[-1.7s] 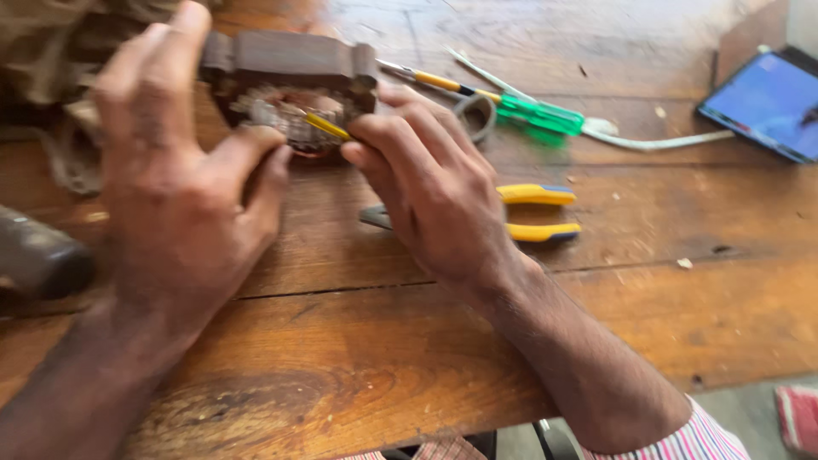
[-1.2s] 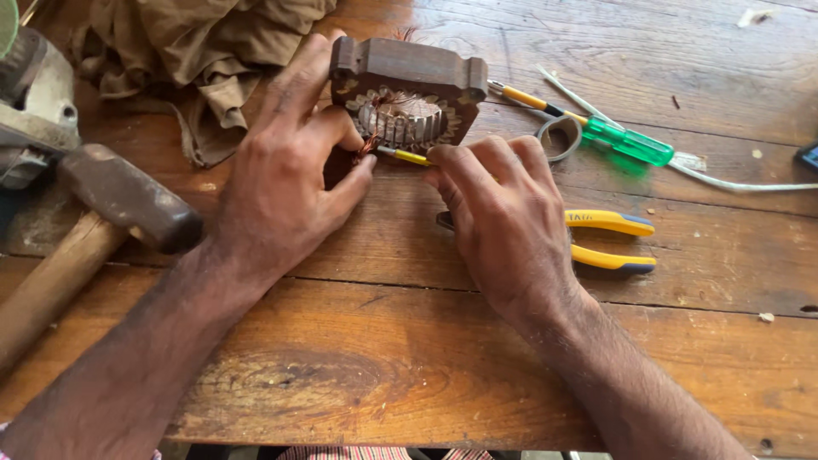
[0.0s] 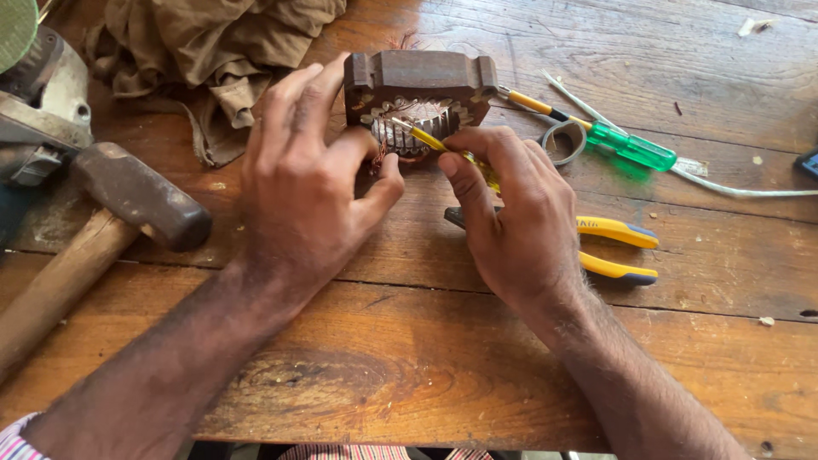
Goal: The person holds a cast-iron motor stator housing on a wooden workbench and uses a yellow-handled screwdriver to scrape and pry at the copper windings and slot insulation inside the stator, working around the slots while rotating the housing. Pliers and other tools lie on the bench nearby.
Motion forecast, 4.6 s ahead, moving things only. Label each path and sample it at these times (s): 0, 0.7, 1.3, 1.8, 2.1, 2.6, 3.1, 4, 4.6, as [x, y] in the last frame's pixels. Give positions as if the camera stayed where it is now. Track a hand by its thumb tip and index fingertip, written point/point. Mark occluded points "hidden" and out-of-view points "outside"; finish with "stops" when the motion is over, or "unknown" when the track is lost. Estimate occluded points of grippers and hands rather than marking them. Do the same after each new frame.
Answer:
yellow-handled screwdriver: [458, 155] [478, 160] [471, 173] [462, 167] [470, 162] [472, 169] [456, 180] [481, 156] [480, 160]
left hand: [390, 156]/[358, 148] [412, 145]/[407, 133] [391, 138]/[347, 66] [386, 101]/[391, 105] [388, 102]/[397, 112] [384, 104]/[400, 102] [385, 142]/[395, 86] [393, 147]/[393, 110] [404, 121]/[386, 100]
right hand: [446, 160]/[457, 144] [459, 149]/[470, 140] [452, 166]/[464, 155] [441, 165]/[454, 145] [450, 155]/[463, 139] [452, 166]/[466, 149] [434, 180]/[442, 163] [461, 150]/[477, 133] [459, 152]/[476, 144]

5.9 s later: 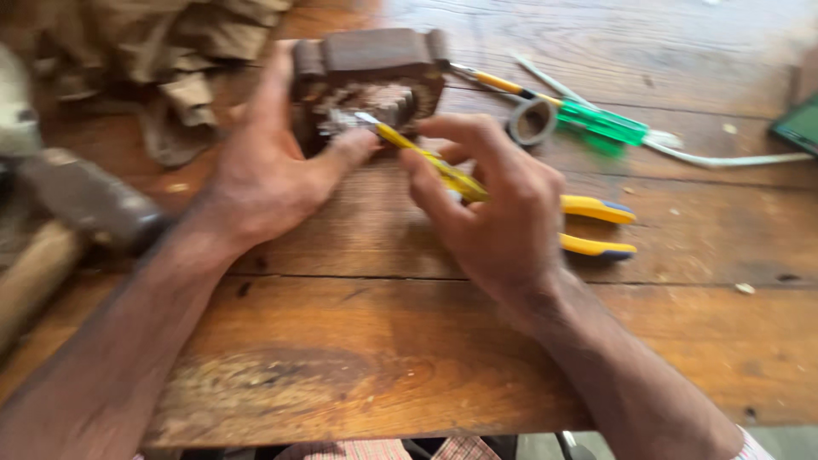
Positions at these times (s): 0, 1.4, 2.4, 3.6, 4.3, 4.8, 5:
cast-iron motor stator with copper windings: [368, 87] [383, 88] [391, 86] [382, 88] stops
left hand: [376, 137]/[347, 59] [373, 161]/[330, 70] [353, 138]/[335, 65] [346, 146]/[337, 81] stops
right hand: [412, 161]/[431, 130] [397, 165]/[407, 146] [404, 157]/[413, 141] [408, 158]/[411, 142] [410, 166]/[410, 148] [409, 163]/[406, 151] [412, 160]/[404, 151]

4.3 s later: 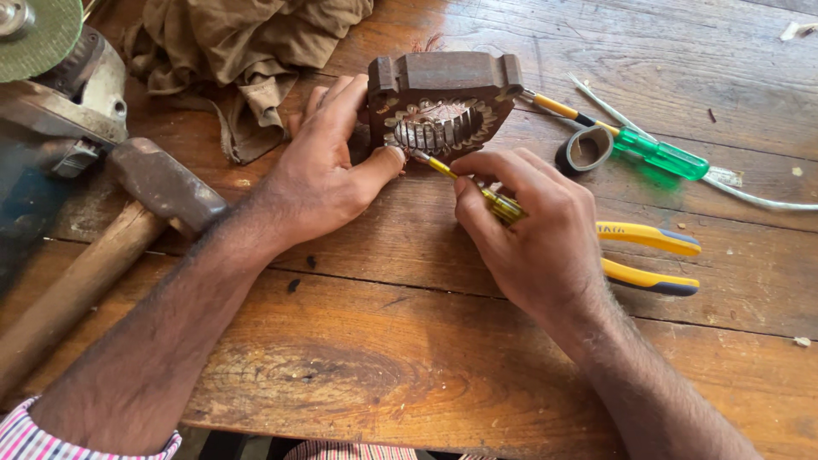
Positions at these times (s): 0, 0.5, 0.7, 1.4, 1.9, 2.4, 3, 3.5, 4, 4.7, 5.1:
cast-iron motor stator with copper windings: [441, 105] [441, 105] [441, 105] [418, 106] [417, 106] [420, 107] [423, 107] stops
yellow-handled screwdriver: [476, 188] [474, 189] [467, 182] [475, 151] outside outside outside [571, 167] [473, 197] stops
left hand: [398, 156]/[399, 97] [399, 155]/[402, 95] [397, 158]/[398, 95] [403, 155]/[407, 100] [389, 162]/[385, 102] [393, 161]/[394, 99] [394, 162]/[371, 62] [387, 155]/[370, 128] [389, 180]/[370, 154] [378, 156]/[370, 139] [386, 161]/[366, 153]
right hand: [461, 185]/[464, 167] [461, 182]/[458, 169] [464, 178]/[456, 169] [500, 155]/[484, 168] outside outside outside [554, 160]/[562, 128] [462, 207]/[485, 194] stops

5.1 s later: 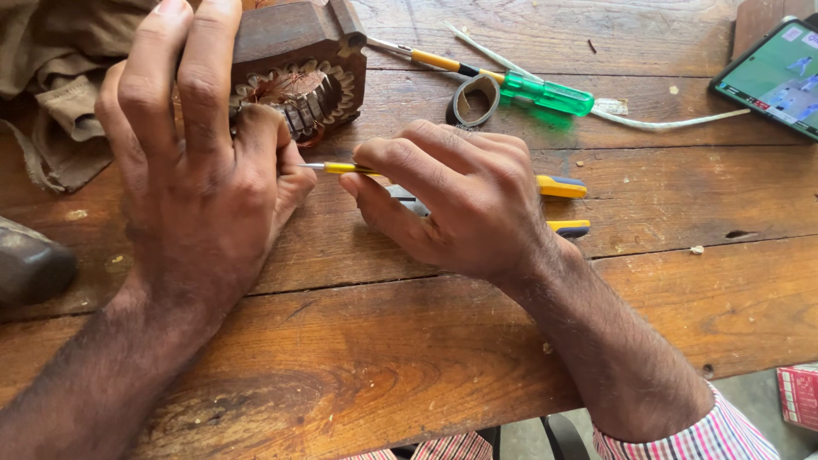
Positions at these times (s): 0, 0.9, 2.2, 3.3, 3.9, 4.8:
yellow-handled screwdriver: [358, 169] [359, 167] [354, 170] [356, 173] [363, 167] [353, 141]
left hand: [264, 148]/[237, 143] [249, 157]/[237, 139] [249, 154]/[240, 140] [266, 154]/[258, 132] [270, 155]/[278, 115] [261, 80]/[261, 111]
right hand: [350, 180]/[365, 163] [352, 177]/[367, 162] [350, 182]/[354, 162] [350, 186]/[353, 165] [348, 174]/[357, 157] [343, 146]/[341, 126]

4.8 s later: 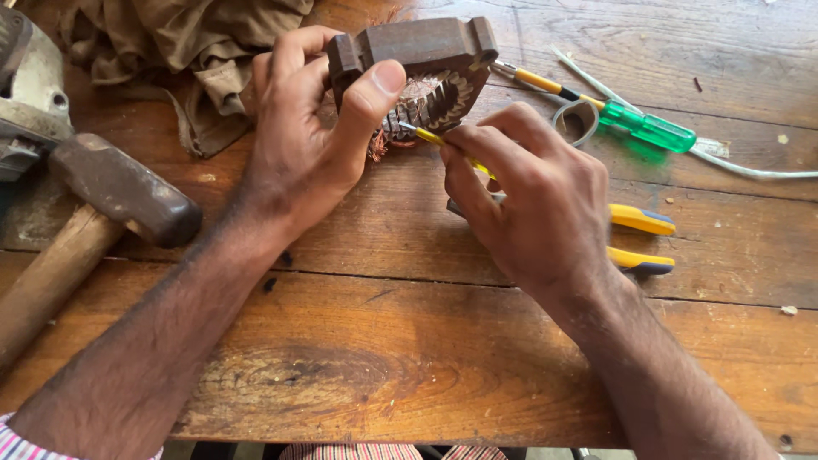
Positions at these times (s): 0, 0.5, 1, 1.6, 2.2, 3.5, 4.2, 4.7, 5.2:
cast-iron motor stator with copper windings: [412, 80] [418, 82] [416, 80] [400, 81] [387, 79] [385, 93] [387, 85] [391, 83] [396, 84]
left hand: [393, 86]/[372, 113] [357, 44]/[373, 66] [360, 45]/[369, 90] [405, 124]/[385, 41] [383, 111]/[371, 77] [374, 156]/[316, 58] [349, 161]/[344, 132] [366, 149]/[343, 116] [352, 136]/[342, 125]

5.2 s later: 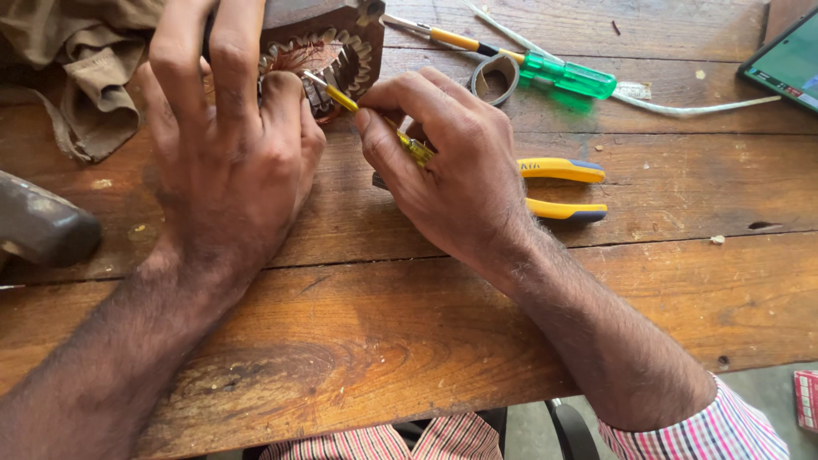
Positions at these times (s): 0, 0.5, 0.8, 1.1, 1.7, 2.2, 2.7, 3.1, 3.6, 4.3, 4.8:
cast-iron motor stator with copper windings: [304, 51] [301, 48] [296, 48] [298, 50] [304, 48] [311, 46] [314, 36] [316, 35] [314, 38] [319, 36] [322, 37]
yellow-handled screwdriver: [376, 121] [375, 122] [376, 123] [374, 126] [374, 125] [374, 124] [372, 133] [370, 134] [364, 134] [323, 125] [348, 117]
left hand: [265, 114]/[252, 103] [276, 137]/[267, 112] [269, 141]/[250, 111] [267, 139]/[243, 110] [254, 127]/[238, 110] [295, 139]/[280, 119] [320, 131]/outside [317, 128]/[262, 0] [313, 123]/outside [316, 130]/[266, 8] [315, 131]/[266, 15]
right hand: [363, 118]/[366, 106] [362, 122]/[364, 105] [362, 120]/[365, 108] [362, 123]/[364, 111] [360, 125]/[363, 114] [363, 122]/[366, 112] [355, 131]/[361, 116] [352, 131]/[358, 117] [346, 130]/[349, 117] [354, 143]/[329, 119] [336, 122]/[329, 101]

